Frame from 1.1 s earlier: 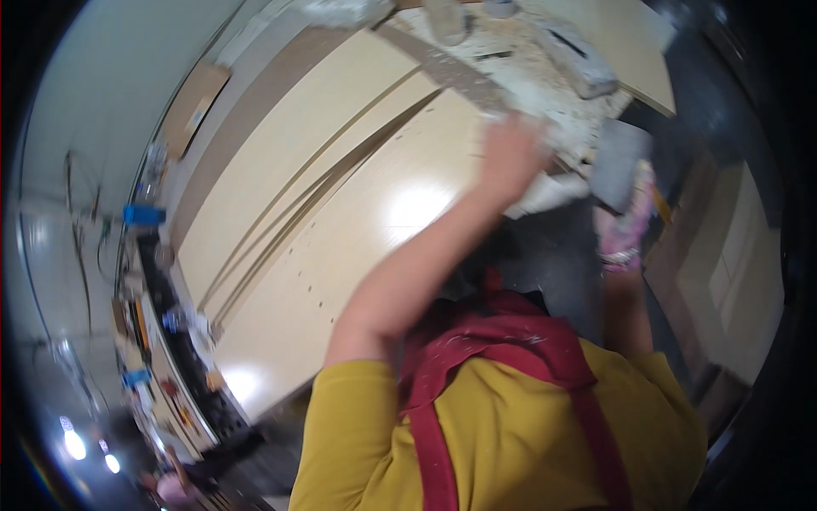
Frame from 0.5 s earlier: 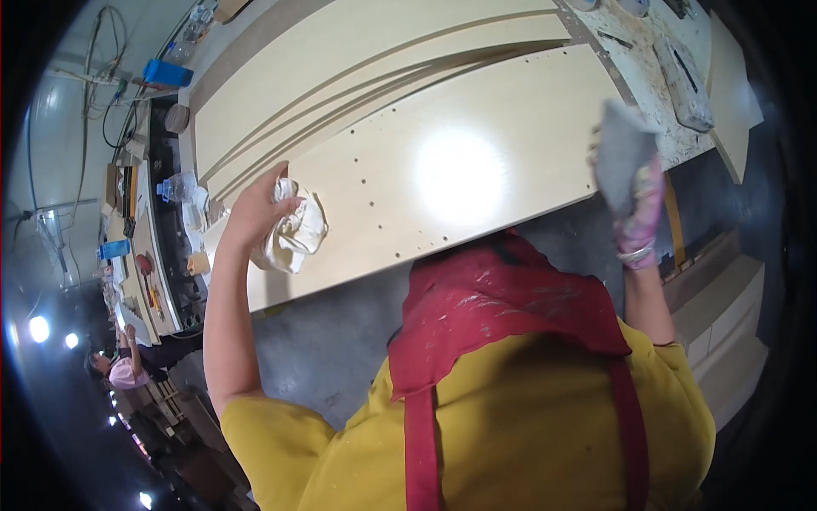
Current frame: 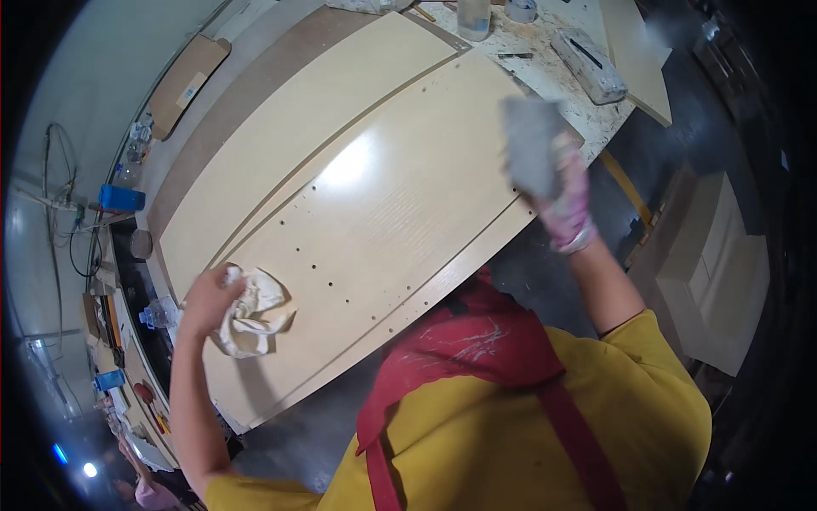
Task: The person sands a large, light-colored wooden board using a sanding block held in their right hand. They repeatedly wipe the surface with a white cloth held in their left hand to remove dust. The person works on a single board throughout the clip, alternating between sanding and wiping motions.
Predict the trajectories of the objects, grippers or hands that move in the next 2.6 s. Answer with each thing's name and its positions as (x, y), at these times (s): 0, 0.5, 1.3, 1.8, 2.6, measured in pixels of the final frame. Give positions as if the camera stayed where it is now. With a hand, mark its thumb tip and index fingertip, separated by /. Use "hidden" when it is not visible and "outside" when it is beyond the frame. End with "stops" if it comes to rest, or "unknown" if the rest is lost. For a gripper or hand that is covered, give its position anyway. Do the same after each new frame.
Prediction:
gray sanding block: (532, 147) (611, 98) (619, 170) (594, 144) (598, 130)
white cloth: (253, 312) (304, 409) (422, 244) (363, 259) (451, 187)
light wooden board with drilled holes: (370, 230) (418, 255) (415, 225) (422, 220) (414, 203)
left hand: (241, 282)/(233, 276) (290, 409)/(277, 402) (431, 256)/(433, 227) (367, 241)/(336, 219) (435, 182)/(407, 136)
right hand: (558, 145)/(531, 123) (639, 95)/(612, 81) (617, 184)/(614, 147) (616, 135)/(591, 125) (620, 119)/(589, 111)

